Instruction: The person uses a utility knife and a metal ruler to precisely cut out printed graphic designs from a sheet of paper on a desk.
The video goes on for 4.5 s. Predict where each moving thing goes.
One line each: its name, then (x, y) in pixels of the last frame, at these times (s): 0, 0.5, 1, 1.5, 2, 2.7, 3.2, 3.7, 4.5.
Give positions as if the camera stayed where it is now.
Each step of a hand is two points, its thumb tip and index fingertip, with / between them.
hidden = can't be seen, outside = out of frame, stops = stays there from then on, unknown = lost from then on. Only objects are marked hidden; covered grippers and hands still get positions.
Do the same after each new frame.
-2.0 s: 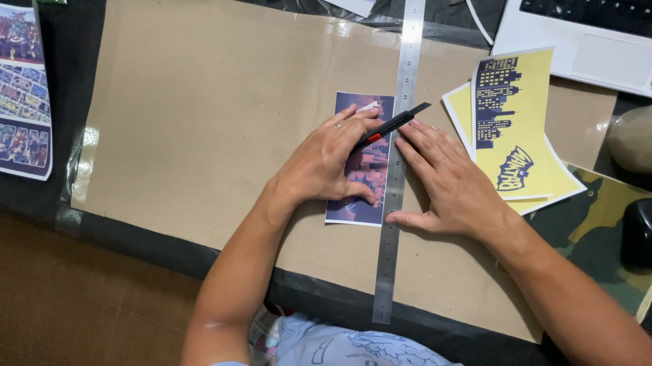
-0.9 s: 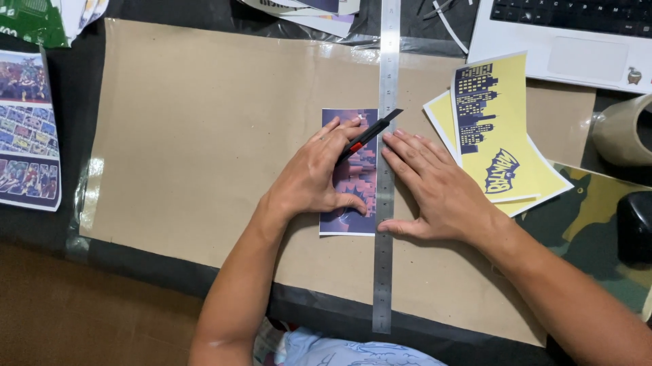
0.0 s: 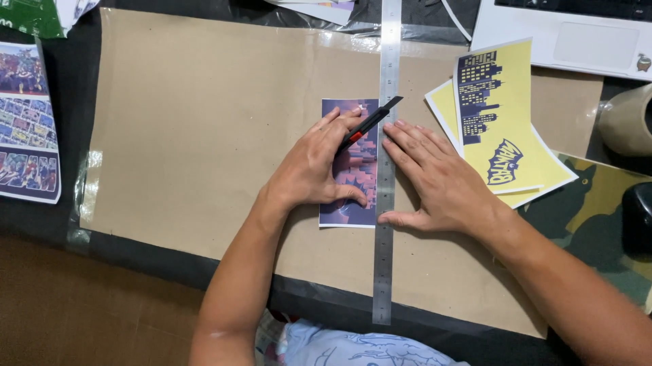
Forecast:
black and red utility knife: (367, 124) (368, 124) (367, 124) (367, 124) (366, 124) (344, 108) (370, 128) (376, 119) (378, 121)
left hand: (372, 213)/(357, 141) (372, 213)/(357, 141) (370, 214)/(359, 136) (370, 216)/(361, 132) (369, 215)/(362, 131) (336, 147)/(332, 149) (366, 151)/(357, 127) (374, 148)/(368, 118) (374, 156)/(371, 125)
right hand: (380, 224)/(379, 141) (380, 224)/(377, 141) (380, 224)/(377, 142) (380, 225)/(377, 143) (380, 226)/(377, 143) (380, 224)/(380, 145) (384, 201)/(377, 143) (387, 198)/(380, 145) (385, 192)/(378, 145)

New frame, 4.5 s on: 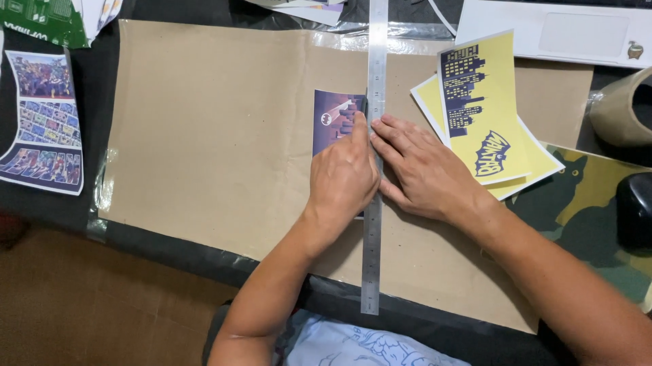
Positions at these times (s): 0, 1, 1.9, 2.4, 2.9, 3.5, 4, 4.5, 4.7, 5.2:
black and red utility knife: (365, 114) (362, 146) (361, 201) (361, 238) (324, 221) (292, 103) (289, 106) (289, 92) (288, 93) (287, 88)
purple Batman cityscape print: (338, 137) (338, 137) (338, 137) (338, 137) (338, 137) (340, 153) stops
left hand: (361, 147)/(359, 118) (361, 188)/(359, 153) (357, 245)/(357, 209) (362, 286)/(358, 246) (314, 262)/(308, 224) (326, 138)/(304, 143) (326, 138)/(305, 144) (329, 119)/(306, 131) (329, 120)/(305, 132) (325, 114)/(307, 126)
right hand: (373, 183)/(367, 138) (375, 167)/(367, 135) stops

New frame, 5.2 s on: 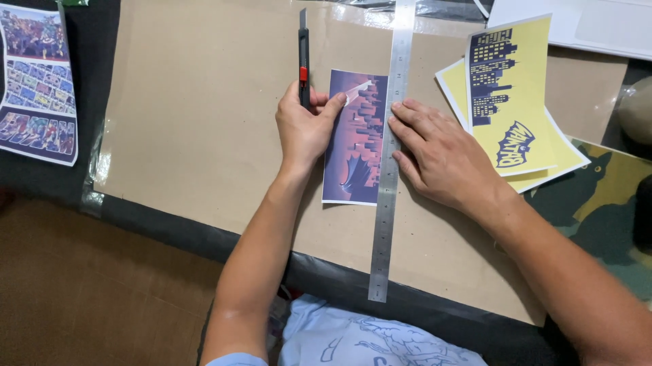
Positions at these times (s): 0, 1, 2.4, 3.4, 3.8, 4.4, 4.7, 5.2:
black and red utility knife: (304, 63) (308, 65) (307, 65) (378, 96) (385, 92) (381, 110) (379, 138) (373, 208)
long metal ruler: (392, 125) (392, 126) (377, 128) (396, 128) (402, 129) (399, 129) stops
purple Batman cityscape print: (356, 138) (356, 138) (344, 139) (373, 124) stops
left hand: (342, 94)/(322, 106) (331, 99)/(317, 107) (333, 97)/(316, 105) (377, 126)/(368, 101) (377, 131)/(372, 102) (373, 152)/(372, 116) (368, 179)/(370, 145) (361, 254)/(366, 214)

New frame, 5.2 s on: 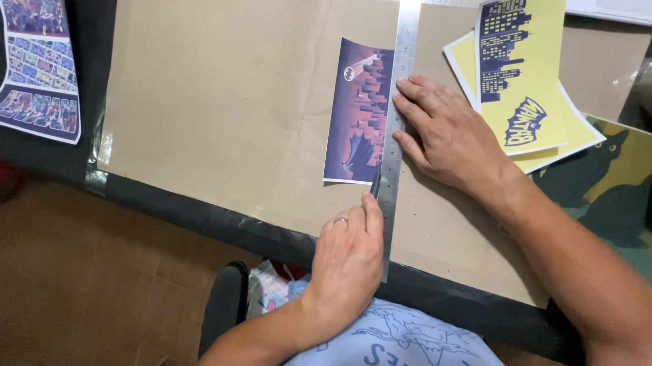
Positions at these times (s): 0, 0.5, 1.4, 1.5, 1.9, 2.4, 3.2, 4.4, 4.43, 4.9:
black and red utility knife: (375, 187) (350, 208) (299, 45) (296, 44) (282, 50) (275, 46) (303, 57) (287, 84) (290, 73) (342, 33)
purple Batman cityscape print: (360, 114) (360, 114) (358, 106) (363, 110) (374, 125) (367, 126) (382, 157) (322, 163) (323, 156) (380, 106)
thin white paper strip: hidden hidden (389, 112) (400, 107) (411, 145) (420, 149) (441, 171) outside outside hidden
left hand: (362, 233)/(368, 194) (343, 236)/(344, 208) (331, 83)/(317, 91) (337, 85)/(322, 92) (339, 93)/(317, 107) (362, 107)/(305, 119) (385, 128)/(319, 145) (329, 123)/(301, 128) (333, 117)/(302, 122) (368, 110)/(348, 78)
right hand: (395, 135)/(395, 95) (394, 136)/(395, 95) (397, 134)/(404, 96) (402, 126)/(403, 94) (414, 133)/(411, 135) (425, 153)/(416, 157) (453, 140)/(448, 143) outside outside (433, 104)/(442, 56)

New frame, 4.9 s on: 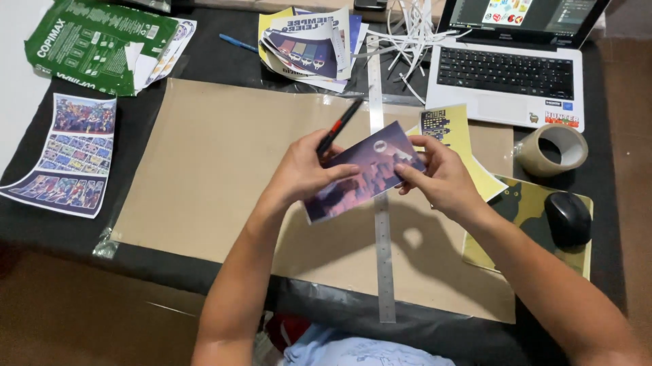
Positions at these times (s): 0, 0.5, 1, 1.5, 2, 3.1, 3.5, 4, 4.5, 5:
black and red utility knife: (337, 128) (256, 166) (243, 183) (314, 190) (317, 198) (355, 243) (360, 247) (359, 251) stops
long metal ruler: (379, 161) (379, 161) (378, 201) (364, 180) (366, 174) (363, 166) (359, 166) stops
purple Batman cityscape print: (364, 173) (340, 197) (317, 202) (375, 214) (382, 208) (395, 204) stops
left hand: (357, 174)/(341, 155) (294, 190)/(266, 199) (279, 206)/(264, 203) (311, 214)/(308, 211) (322, 216)/(311, 222) (348, 269)/(340, 263) (348, 270)/(340, 265) (352, 268)/(341, 263) (347, 269)/(339, 262) (347, 268)/(338, 262)
right hand: (399, 169)/(399, 141) (378, 306)/(396, 228) (395, 345)/(392, 321) (363, 341)/(355, 313) (381, 241)/(378, 200) (373, 230)/(360, 197) (366, 226)/(353, 194) stops

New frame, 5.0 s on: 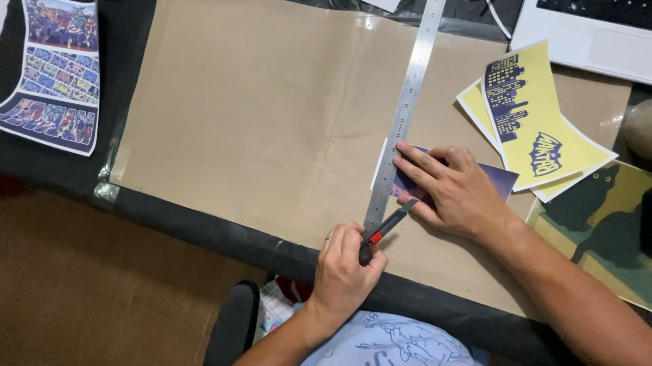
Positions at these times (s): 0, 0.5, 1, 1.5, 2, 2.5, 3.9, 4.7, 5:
black and red utility knife: (384, 230) (384, 232) (384, 235) (383, 235) (384, 237) (354, 206) (375, 174) (361, 211) (374, 165)
left hand: (372, 245)/(362, 239) (369, 246)/(360, 241) (370, 246)/(359, 244) (371, 246)/(358, 247) (374, 244)/(359, 246) (365, 230)/(349, 229) (365, 215)/(368, 182) (356, 240)/(355, 212) (369, 196)/(365, 166)

